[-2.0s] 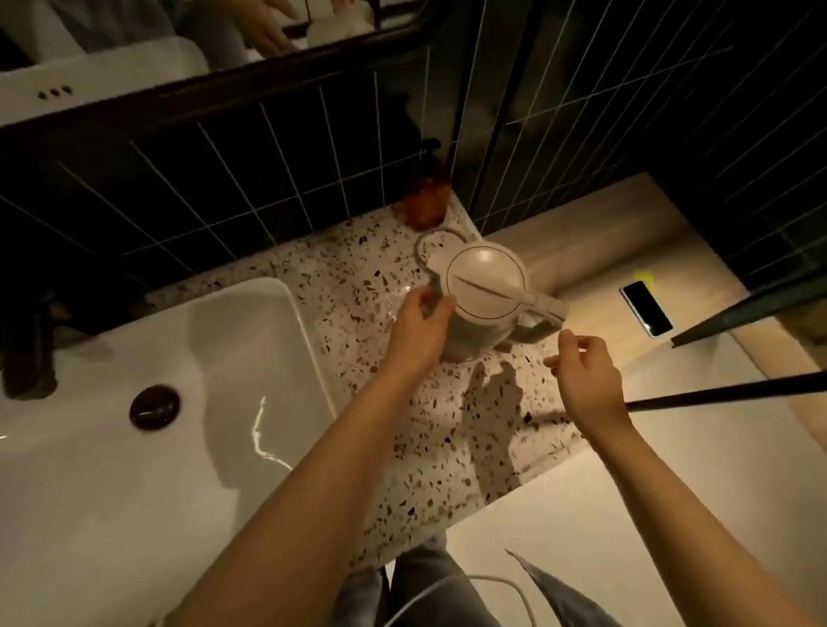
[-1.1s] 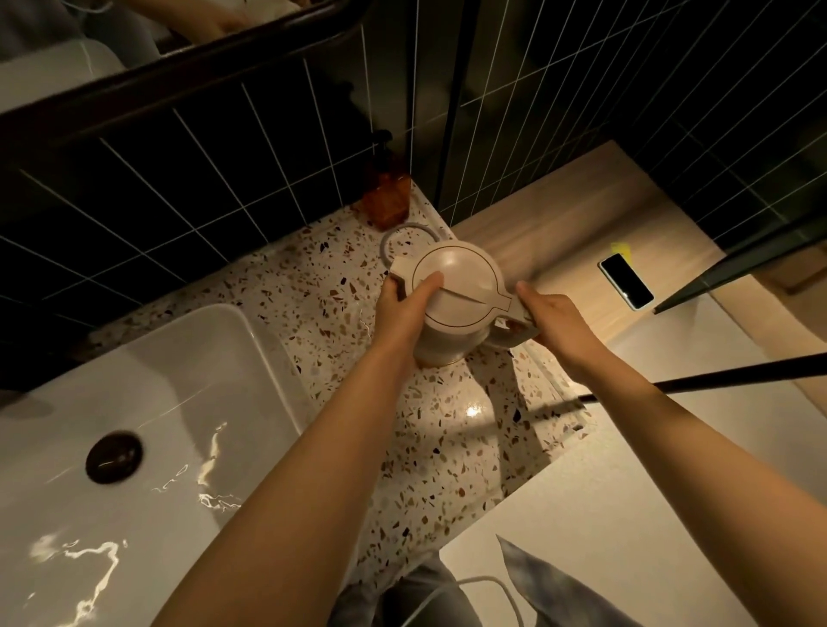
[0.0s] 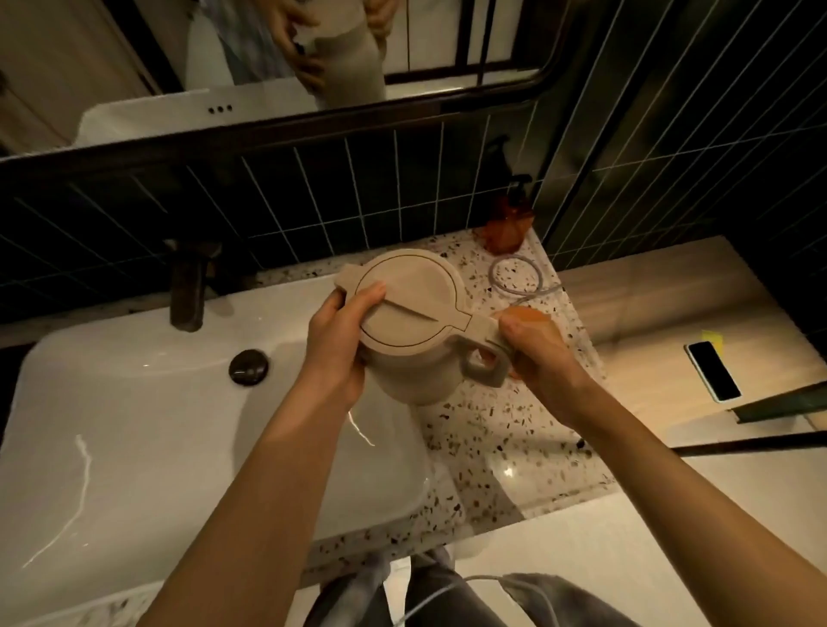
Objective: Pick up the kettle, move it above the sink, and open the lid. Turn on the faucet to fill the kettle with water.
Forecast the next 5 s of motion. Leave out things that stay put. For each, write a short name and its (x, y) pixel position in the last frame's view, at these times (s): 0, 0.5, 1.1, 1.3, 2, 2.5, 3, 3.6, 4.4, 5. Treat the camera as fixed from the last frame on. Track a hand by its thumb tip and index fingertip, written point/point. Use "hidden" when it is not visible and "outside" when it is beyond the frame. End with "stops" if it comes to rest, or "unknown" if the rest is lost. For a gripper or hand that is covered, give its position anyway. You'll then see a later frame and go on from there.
beige electric kettle with hinged lid: (416, 326) (283, 374) (174, 387) (157, 393) (144, 393) (172, 384) (244, 363) (229, 348) (239, 370) (249, 373)
left hand: (383, 287)/(381, 274) (243, 309)/(258, 309) (105, 327)/(108, 316) (95, 330)/(105, 318) (113, 333)/(97, 298) (134, 328)/(159, 301) (194, 254)/(206, 258) (221, 240)/(225, 238) (217, 228)/(220, 226) (214, 227)/(217, 224)
right hand: (492, 317)/(493, 354) (345, 355)/(352, 396) (247, 340)/(252, 391) (233, 346)/(234, 397) (231, 343)/(212, 401) (278, 350)/(267, 383) (315, 334)/(302, 370) (300, 316)/(284, 349) (300, 329)/(299, 362) (303, 316)/(291, 342)

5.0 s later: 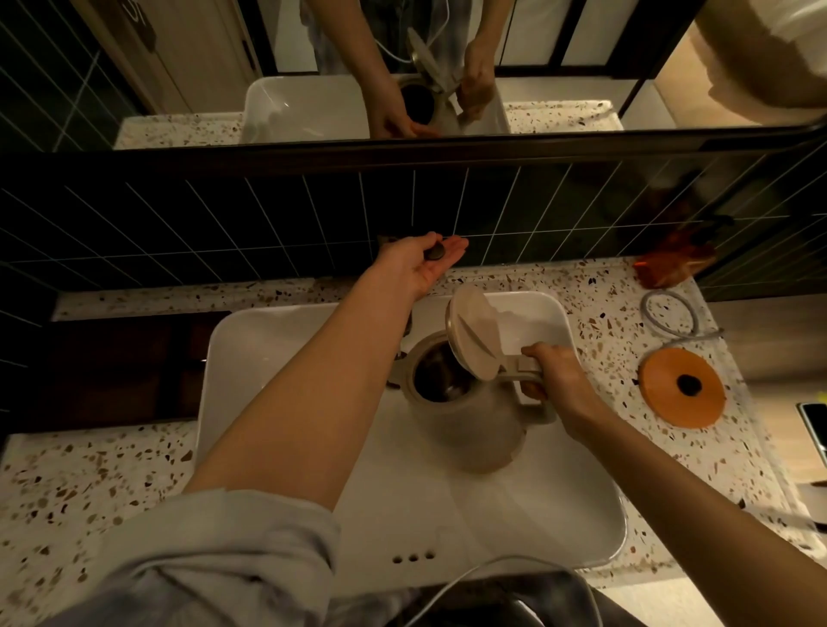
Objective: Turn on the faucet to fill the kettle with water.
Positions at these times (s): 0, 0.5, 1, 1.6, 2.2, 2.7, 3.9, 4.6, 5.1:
beige electric kettle with hinged lid: (465, 394) (453, 391) (419, 380) (411, 369) (413, 364) (409, 367) (403, 364) stops
left hand: (443, 237)/(450, 235) (418, 231)/(413, 240) (379, 332)/(375, 343) (387, 352)/(377, 344) (395, 364)/(381, 363) (371, 334)/(374, 339) (357, 329)/(360, 326) stops
right hand: (526, 344)/(523, 372) (500, 333)/(496, 361) (476, 328)/(469, 358) (481, 350)/(470, 378) (467, 349)/(452, 364) (459, 354)/(453, 380) (455, 351)/(453, 379) (451, 366)/(448, 375) (454, 353)/(459, 385)

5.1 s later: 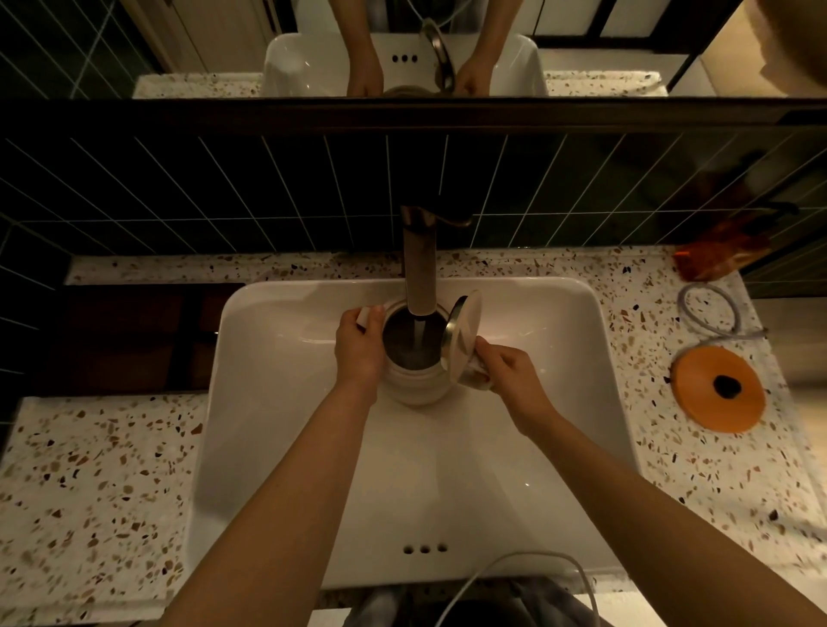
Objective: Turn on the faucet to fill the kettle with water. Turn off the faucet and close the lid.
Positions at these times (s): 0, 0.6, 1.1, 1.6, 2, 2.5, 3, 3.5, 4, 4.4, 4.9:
beige electric kettle with hinged lid: (421, 349) (428, 350) (426, 351) (424, 348) (425, 352) (426, 354) (419, 348) (426, 359) (427, 404) (431, 442) (461, 463)
left hand: (374, 305)/(372, 307) (390, 308)/(374, 305) (385, 317)/(378, 316) (383, 299)/(360, 275) (447, 263)/(467, 220) (456, 270)/(472, 227) (365, 321)/(385, 322) (400, 336)/(392, 327) (395, 381)/(396, 366) (390, 382)/(379, 339) (472, 429)/(461, 365)
right hand: (478, 340)/(482, 374) (480, 327)/(485, 369) (481, 325)/(478, 363) (474, 324)/(479, 359) (474, 324)/(487, 357) (472, 322)/(469, 350) (471, 324)/(472, 361) (477, 332)/(474, 370) (490, 383)/(501, 438) (510, 419)/(495, 464) (529, 428)/(538, 478)

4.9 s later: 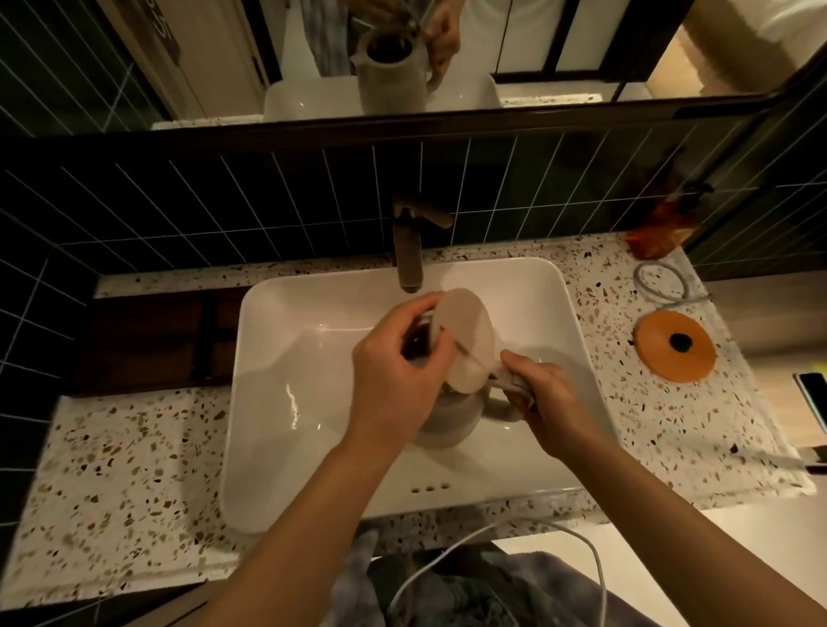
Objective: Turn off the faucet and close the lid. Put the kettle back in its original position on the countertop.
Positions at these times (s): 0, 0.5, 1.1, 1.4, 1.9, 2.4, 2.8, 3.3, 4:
beige electric kettle with hinged lid: (448, 375) (452, 373) (468, 369) (512, 355) (710, 320) (795, 318) (764, 310) (753, 319) (755, 316)
left hand: (452, 334)/(440, 289) (438, 328)/(389, 310) (438, 345)/(421, 319) (483, 329)/(455, 298) (667, 293)/(623, 262) (764, 291)/(730, 267) (739, 283)/(707, 266) (731, 301)/(703, 280) (741, 312)/(715, 288)
right hand: (502, 353)/(511, 390) (521, 359)/(529, 411) (542, 358)/(544, 407) (592, 347)/(595, 392) (815, 317)/(805, 361) outside (824, 324)/outside (806, 328)/(796, 340) (800, 310)/(820, 317)

